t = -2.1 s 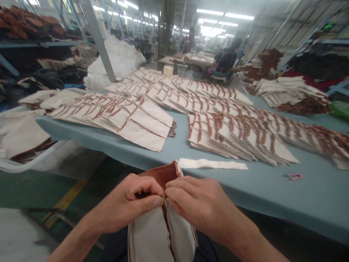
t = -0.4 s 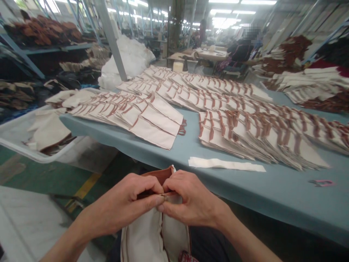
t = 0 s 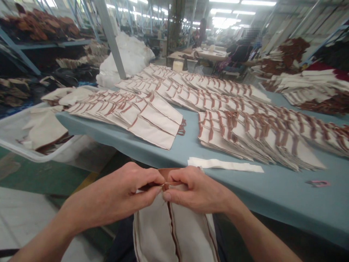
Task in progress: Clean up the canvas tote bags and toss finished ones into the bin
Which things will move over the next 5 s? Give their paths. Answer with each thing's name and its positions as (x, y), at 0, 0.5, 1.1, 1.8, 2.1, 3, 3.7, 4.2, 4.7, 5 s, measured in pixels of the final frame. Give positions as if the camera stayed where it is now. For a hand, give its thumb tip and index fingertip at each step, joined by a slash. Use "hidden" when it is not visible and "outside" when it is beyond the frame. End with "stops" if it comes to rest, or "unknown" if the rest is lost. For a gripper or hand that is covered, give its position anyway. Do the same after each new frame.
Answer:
cream canvas tote bag with brown lining: (172, 226) (172, 222) (178, 221) (181, 224) (178, 224) (174, 222) (177, 223) (180, 221) (178, 224) (177, 224)
left hand: (156, 189)/(162, 198) (157, 188)/(159, 195) (164, 188)/(164, 202) (160, 192)/(172, 196) (164, 192)/(165, 201) (167, 185)/(156, 200) (174, 190)/(166, 200) (187, 195)/(166, 205) (182, 207)/(163, 217) (179, 208)/(161, 218)
right hand: (164, 199)/(182, 196) (171, 193)/(176, 195) (177, 197)/(190, 197) (184, 199)/(190, 201) (186, 198)/(183, 206) (184, 195)/(179, 203) (183, 192)/(182, 200) (184, 197)/(187, 205) (187, 211)/(186, 220) (183, 206)/(186, 218)

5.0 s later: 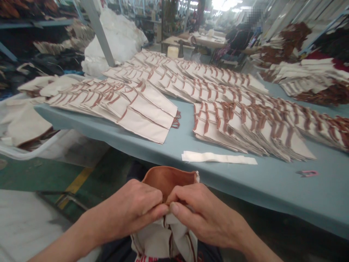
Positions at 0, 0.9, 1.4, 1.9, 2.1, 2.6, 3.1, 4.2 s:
cream canvas tote bag with brown lining: (166, 226) (174, 227) (185, 217) (170, 219) (170, 221) (171, 221) (171, 215) (174, 216)
left hand: (168, 209)/(149, 220) (174, 214)/(158, 227) (182, 208)/(154, 221) (169, 189)/(150, 210) (167, 197)/(152, 216) (165, 201)/(155, 220) (161, 203)/(136, 218) (161, 185)/(165, 194)
right hand: (173, 207)/(175, 219) (180, 204)/(185, 207) (187, 204)/(190, 206) (186, 197)/(188, 201) (182, 200)/(185, 203) (175, 207)/(180, 207) (188, 176)/(180, 184) (179, 187)/(182, 196)

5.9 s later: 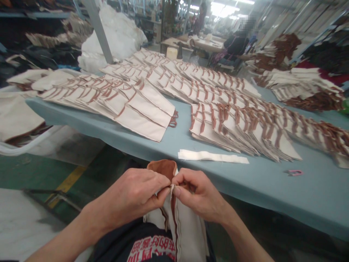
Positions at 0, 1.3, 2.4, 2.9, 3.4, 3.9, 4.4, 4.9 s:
cream canvas tote bag with brown lining: (177, 215) (179, 214) (176, 207) (176, 207) (181, 214) (178, 216) (178, 217) (172, 220)
left hand: (165, 184)/(165, 193) (163, 188)/(162, 197) (166, 185)/(162, 195) (166, 184)/(169, 191) (165, 191)/(174, 189) (163, 192)/(162, 200) (168, 200)/(153, 203) (161, 194)/(155, 203)
right hand: (173, 189)/(176, 194) (177, 193)/(181, 198) (180, 184)/(179, 190) (178, 189)/(179, 191) (174, 192)/(178, 193) (181, 198)/(179, 200) (173, 203)/(178, 207) (171, 197)/(173, 207)

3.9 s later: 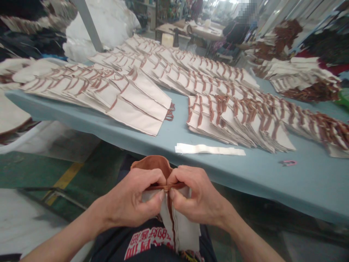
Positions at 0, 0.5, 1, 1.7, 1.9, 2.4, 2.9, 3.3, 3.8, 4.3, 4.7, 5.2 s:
cream canvas tote bag with brown lining: (174, 211) (174, 213) (168, 216) (174, 217) (175, 214) (174, 209) (181, 213) (176, 207) (182, 203) (179, 205) (173, 211) (175, 209)
left hand: (158, 188)/(157, 196) (164, 196)/(147, 200) (155, 190)/(150, 200) (168, 192)/(155, 204) (166, 189)/(153, 199) (164, 196)/(149, 209) (188, 231)/(153, 237) (163, 191)/(154, 203) (148, 193)/(141, 214) (166, 193)/(171, 187) (165, 190)/(171, 196) (165, 186)/(170, 194)
right hand: (177, 193)/(175, 196) (168, 199)/(174, 202) (167, 193)/(168, 204) (176, 199)/(178, 205) (176, 193)/(173, 199) (177, 194)/(175, 204) (178, 210)/(182, 211) (177, 193)/(183, 198) (196, 193)/(197, 178) (171, 225)/(190, 193) (168, 216)/(188, 191) (174, 195)/(184, 190)

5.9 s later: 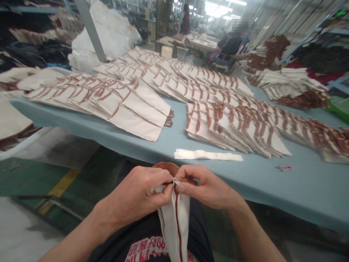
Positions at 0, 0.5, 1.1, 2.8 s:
cream canvas tote bag with brown lining: (174, 213) (171, 216) (183, 209) (178, 204)
left hand: (165, 184)/(166, 194) (161, 173)/(162, 181) (171, 185)/(168, 196) (173, 178)/(172, 186)
right hand: (173, 187)/(182, 190) (167, 178)/(175, 184) (175, 188)/(179, 194) (178, 189)/(185, 191)

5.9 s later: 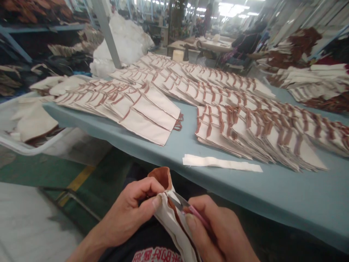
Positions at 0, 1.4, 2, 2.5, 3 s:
cream canvas tote bag with brown lining: (172, 216) (162, 212) (175, 220) hidden hidden
pink thread snips: (190, 209) (170, 211) (242, 174) (272, 182) (275, 180)
left hand: (165, 196)/(164, 206) (159, 198)/(164, 208) (166, 206)/(169, 215) unknown
right hand: (187, 218)/(183, 225) (178, 209)/(173, 219) (238, 175)/(237, 178) (277, 183)/(274, 184) (290, 180)/(283, 176)

